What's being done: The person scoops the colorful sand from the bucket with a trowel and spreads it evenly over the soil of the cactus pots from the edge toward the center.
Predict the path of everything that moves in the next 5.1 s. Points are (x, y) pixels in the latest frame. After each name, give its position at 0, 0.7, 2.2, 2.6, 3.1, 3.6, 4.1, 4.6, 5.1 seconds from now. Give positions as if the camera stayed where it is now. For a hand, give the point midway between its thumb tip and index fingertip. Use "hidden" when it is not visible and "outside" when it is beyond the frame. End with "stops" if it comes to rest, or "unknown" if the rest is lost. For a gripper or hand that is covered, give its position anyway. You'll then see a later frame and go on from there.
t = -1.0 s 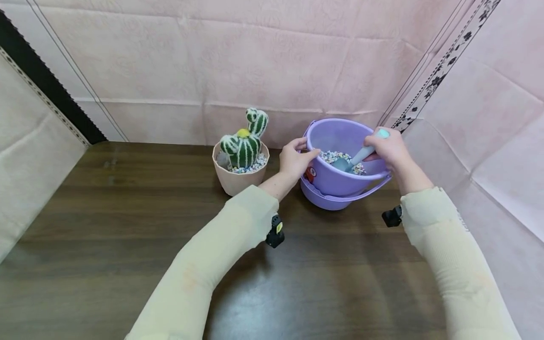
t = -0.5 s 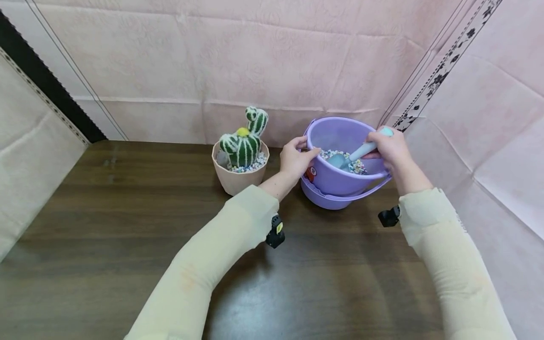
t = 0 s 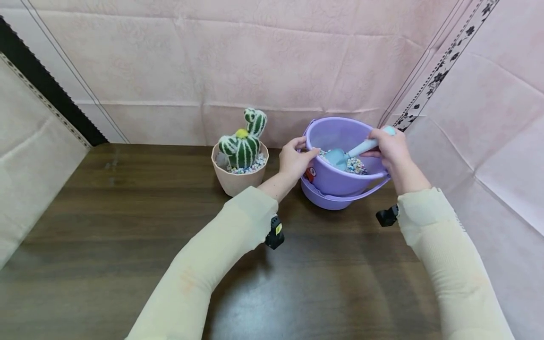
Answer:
light blue plastic trowel: (355, 151) (352, 144) (369, 140) (370, 141) (369, 139) (363, 134) (353, 131) (348, 131) (343, 133)
left hand: (312, 144) (311, 143) (311, 143) (307, 148) (290, 151) (263, 155) (232, 158) (209, 157) (213, 155)
right hand: (370, 136) (375, 131) (395, 128) (396, 130) (395, 128) (390, 123) (378, 121) (373, 122) (367, 124)

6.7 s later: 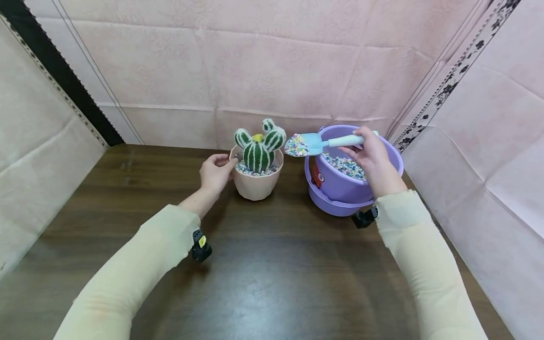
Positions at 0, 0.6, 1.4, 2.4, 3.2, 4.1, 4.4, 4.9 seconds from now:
light blue plastic trowel: (330, 143) (320, 143) (314, 141) (310, 139) (310, 135) (305, 131) stops
right hand: (354, 132) (343, 130) (334, 126) (328, 121) (328, 120) (317, 118) (313, 117) (321, 116)

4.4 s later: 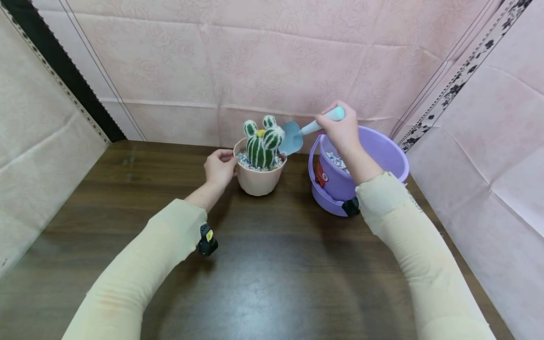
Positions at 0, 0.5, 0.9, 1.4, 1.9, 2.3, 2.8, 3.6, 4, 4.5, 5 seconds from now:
light blue plastic trowel: (308, 129) (312, 129) (330, 126) (364, 123) (395, 128) (403, 133) (402, 134) (391, 152) (375, 164) (372, 160) (365, 154)
left hand: (234, 154) (234, 153) (233, 151) (244, 147) (275, 161) (300, 163) (316, 152) (321, 143) (324, 146) stops
right hand: (319, 117) (327, 115) (353, 114) (393, 112) (424, 115) (433, 120) (430, 121) (403, 139) (383, 149) (382, 146) (386, 141)

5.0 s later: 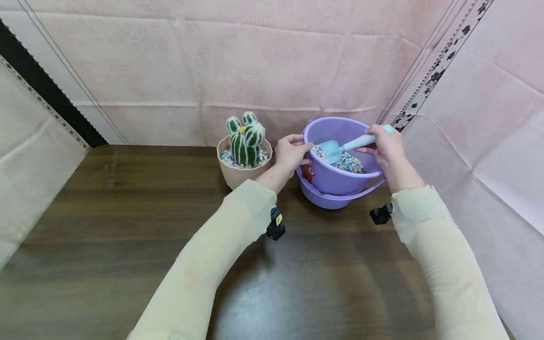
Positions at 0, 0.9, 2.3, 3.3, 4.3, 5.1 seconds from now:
light blue plastic trowel: (348, 146) (356, 140) (361, 134) (342, 127) (332, 130) (324, 132)
left hand: (308, 140) (308, 140) (289, 150) (221, 147) (220, 154) (220, 153)
right hand: (369, 132) (380, 129) (389, 123) (367, 117) (356, 120) (349, 122)

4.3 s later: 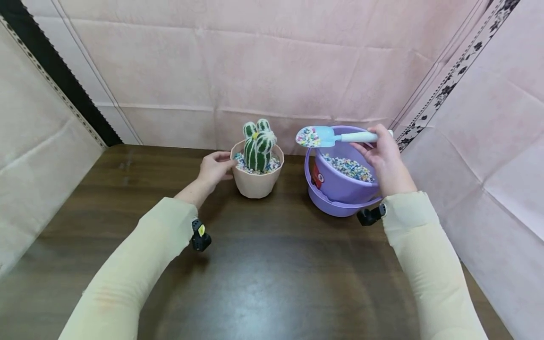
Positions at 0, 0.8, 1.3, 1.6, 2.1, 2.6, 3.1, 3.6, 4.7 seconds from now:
light blue plastic trowel: (343, 138) (335, 139) (333, 140) (328, 141) (323, 144) (317, 143) (314, 142) (312, 140) (309, 133)
right hand: (367, 129) (360, 131) (355, 130) (353, 130) (348, 132) (339, 130) (335, 128) (330, 124) (323, 118)

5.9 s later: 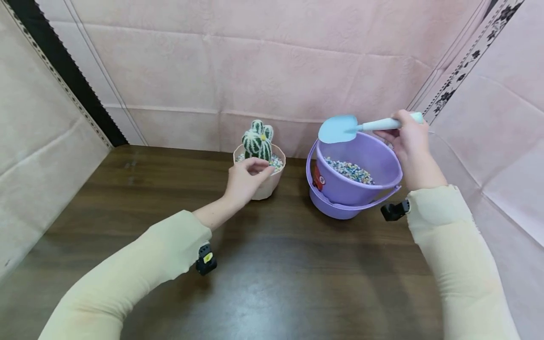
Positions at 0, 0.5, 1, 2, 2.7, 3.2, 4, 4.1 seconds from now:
light blue plastic trowel: (365, 127) (383, 142) (378, 161) (362, 161) (367, 153) (373, 150) (370, 142) (369, 140)
left hand: (271, 165) (314, 157) (321, 151) (322, 152) (322, 151) (314, 154) (243, 160) (237, 161)
right hand: (392, 116) (407, 130) (387, 148) (381, 147) (390, 143) (398, 139) (396, 133) (394, 132)

